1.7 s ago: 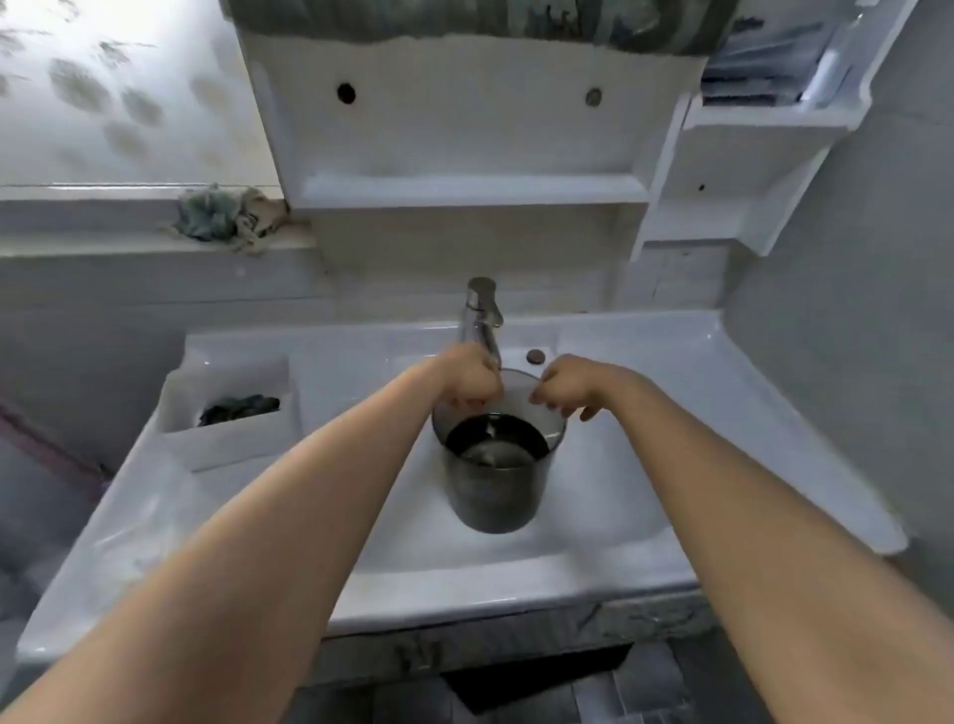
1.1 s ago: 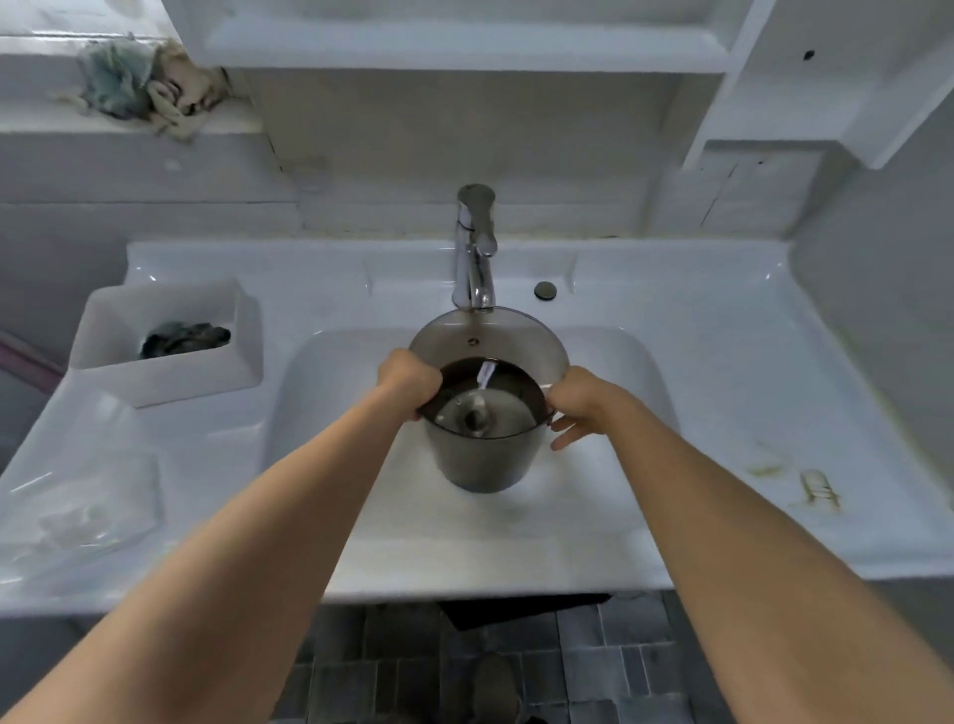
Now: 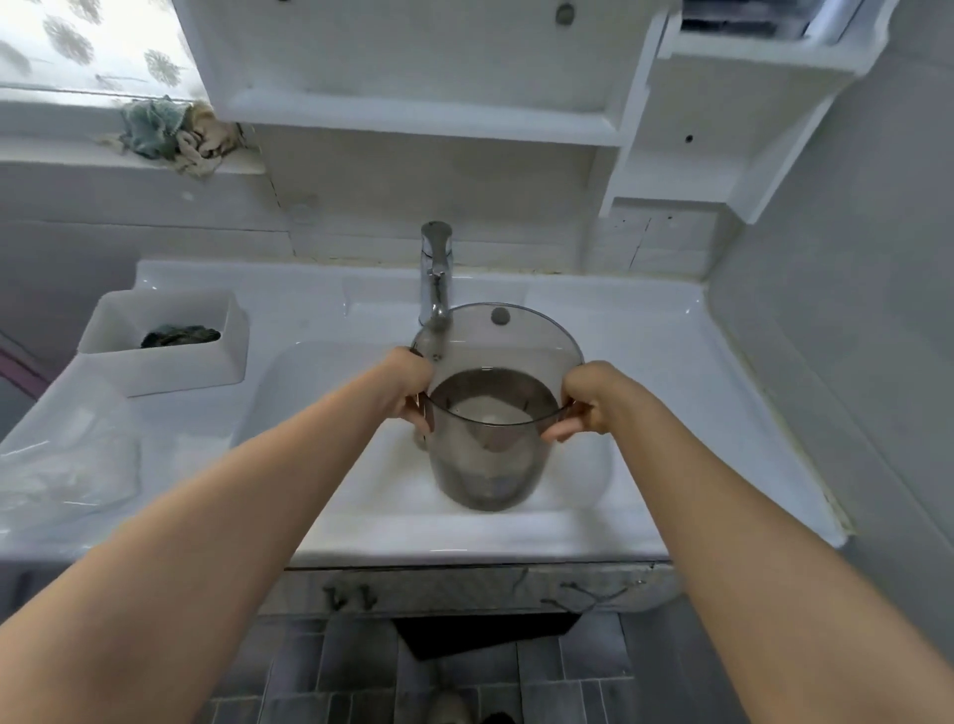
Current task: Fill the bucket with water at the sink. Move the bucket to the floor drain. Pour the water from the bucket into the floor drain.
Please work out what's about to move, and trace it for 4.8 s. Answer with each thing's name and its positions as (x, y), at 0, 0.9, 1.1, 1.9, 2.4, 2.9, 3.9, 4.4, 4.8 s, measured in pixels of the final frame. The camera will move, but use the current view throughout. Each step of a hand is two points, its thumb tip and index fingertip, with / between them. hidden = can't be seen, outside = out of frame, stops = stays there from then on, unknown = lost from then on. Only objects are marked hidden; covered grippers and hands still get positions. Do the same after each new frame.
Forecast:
translucent gray plastic bucket: (493, 406) outside outside outside outside outside outside outside outside
left hand: (424, 396)/(437, 395) outside outside unknown
right hand: (569, 409)/(553, 411) outside outside outside outside outside outside outside outside

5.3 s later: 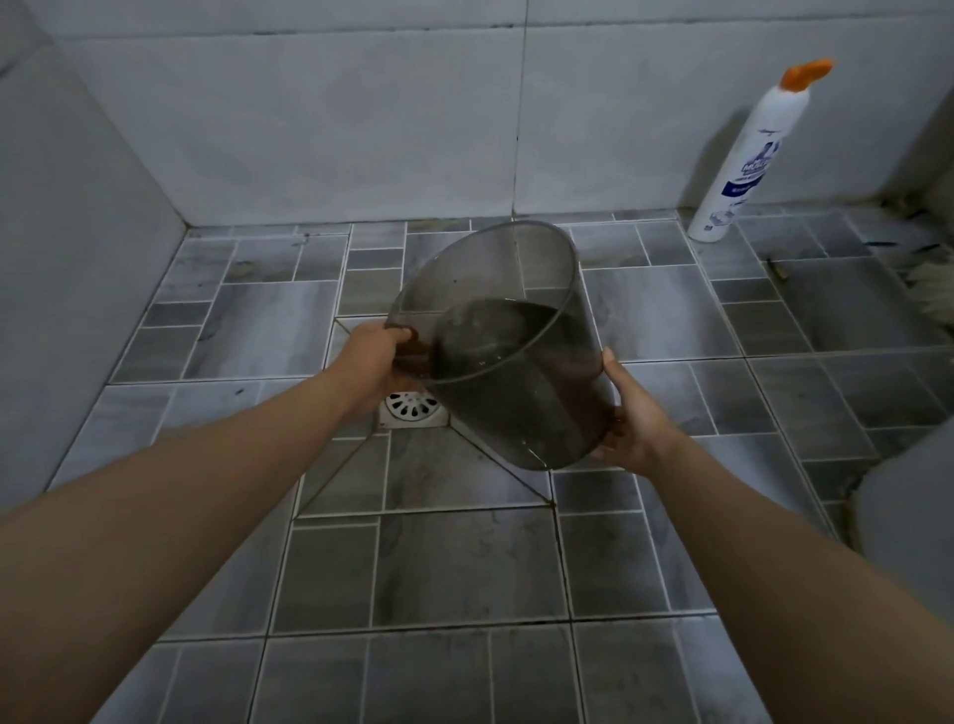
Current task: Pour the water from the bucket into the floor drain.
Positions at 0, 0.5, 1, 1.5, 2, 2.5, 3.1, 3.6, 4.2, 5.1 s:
translucent gray plastic bucket: (505, 346) (521, 350) (536, 360) (553, 367) (549, 368) stops
left hand: (409, 332)/(425, 333) (431, 365)/(427, 365) (446, 385)/(441, 388) (455, 395)/(460, 400) (451, 396)/(456, 403) (450, 396)/(450, 406) (450, 396)/(455, 405) (449, 399)/(449, 407) (440, 398)/(463, 399) (438, 397)/(462, 397)
right hand: (597, 354)/(577, 396) (605, 353)/(603, 380) (620, 350)/(630, 379) (630, 345)/(638, 380) (630, 346)/(636, 375) (629, 343)/(638, 375) (623, 340)/(626, 373) (622, 339)/(631, 373) stops

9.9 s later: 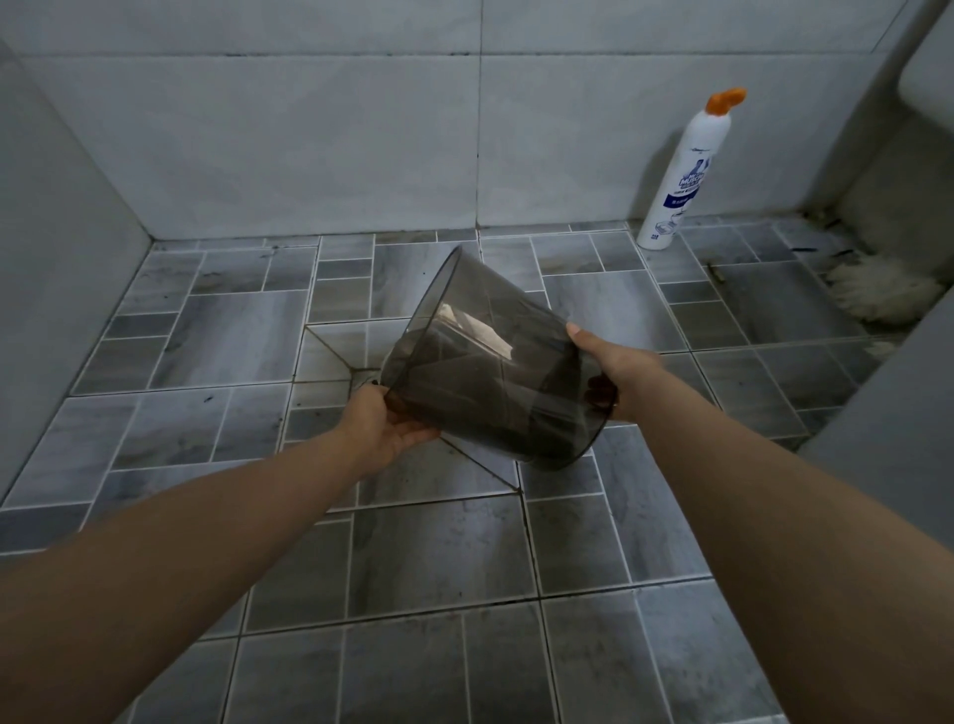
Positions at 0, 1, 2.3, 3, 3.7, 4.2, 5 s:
right hand: (554, 325)/(589, 359) (553, 326)/(587, 360) (551, 326)/(594, 359) (557, 320)/(607, 357) (555, 324)/(599, 354) (562, 323)/(613, 354) (558, 316)/(608, 352)

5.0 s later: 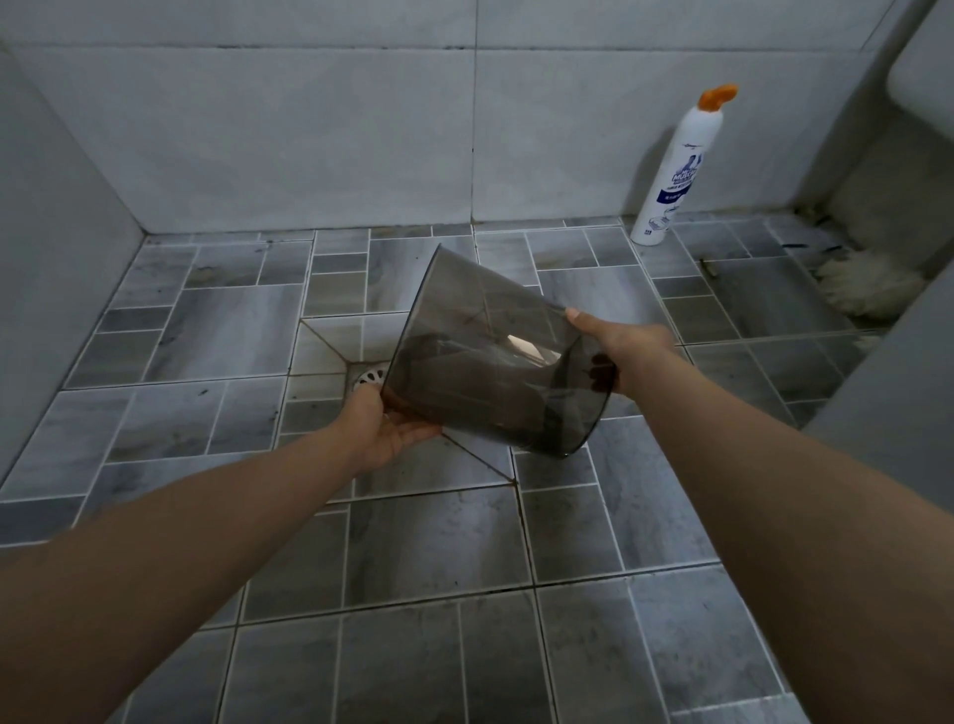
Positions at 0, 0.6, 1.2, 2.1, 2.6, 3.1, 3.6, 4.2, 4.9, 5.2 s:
translucent gray plastic bucket: (495, 355) (495, 353) (495, 349) (494, 342) (492, 339) (488, 341) (484, 324) (485, 285) (522, 209) (478, 50)
left hand: (399, 392)/(428, 392) (391, 392)/(426, 393) (390, 388)/(425, 392) (395, 381)/(425, 381) (396, 381)/(426, 381) (399, 380)/(422, 385) (410, 392)/(437, 396) (441, 381)/(469, 382) (456, 306)/(483, 298) (356, 131)/(392, 153)
right hand: (553, 308)/(602, 343) (557, 301)/(601, 337) (566, 294)/(610, 331) (573, 280)/(610, 316) (575, 278)/(612, 313) (574, 274)/(605, 309) (580, 263)/(573, 262) (573, 185)/(580, 177) (611, 107)/(642, 112) outside/(630, 42)

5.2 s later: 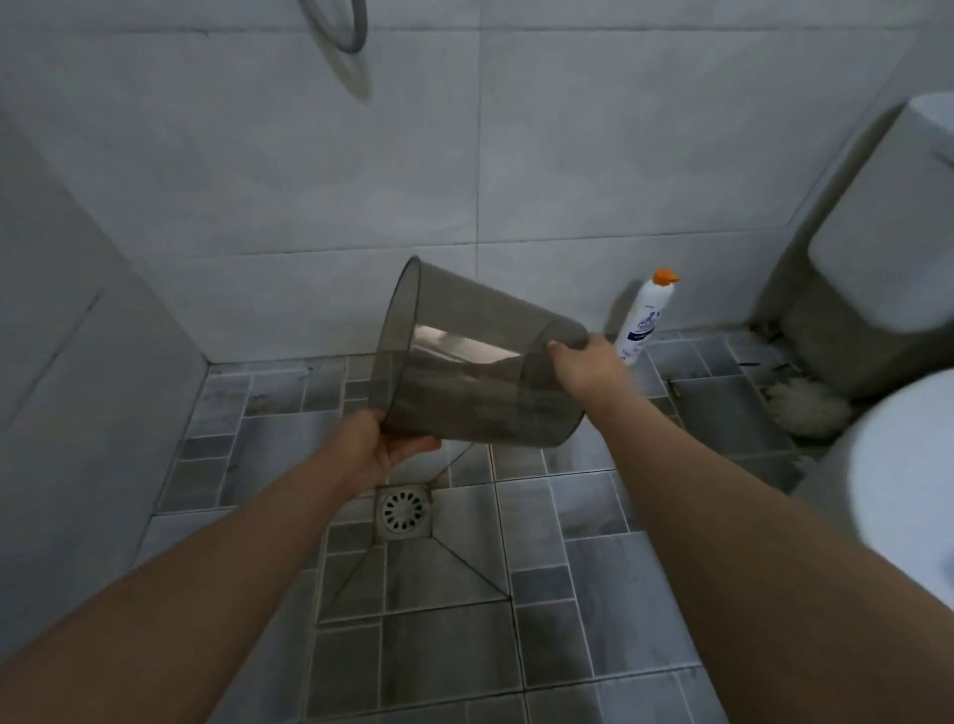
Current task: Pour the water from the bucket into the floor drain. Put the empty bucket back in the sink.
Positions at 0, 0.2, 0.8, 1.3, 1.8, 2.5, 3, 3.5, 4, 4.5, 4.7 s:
translucent gray plastic bucket: (475, 358) (439, 273) hidden hidden hidden hidden hidden hidden hidden hidden hidden
left hand: (398, 415)/(420, 410) (349, 331)/(375, 311) unknown
right hand: (554, 341)/(575, 343) (541, 243)/(564, 290) unknown

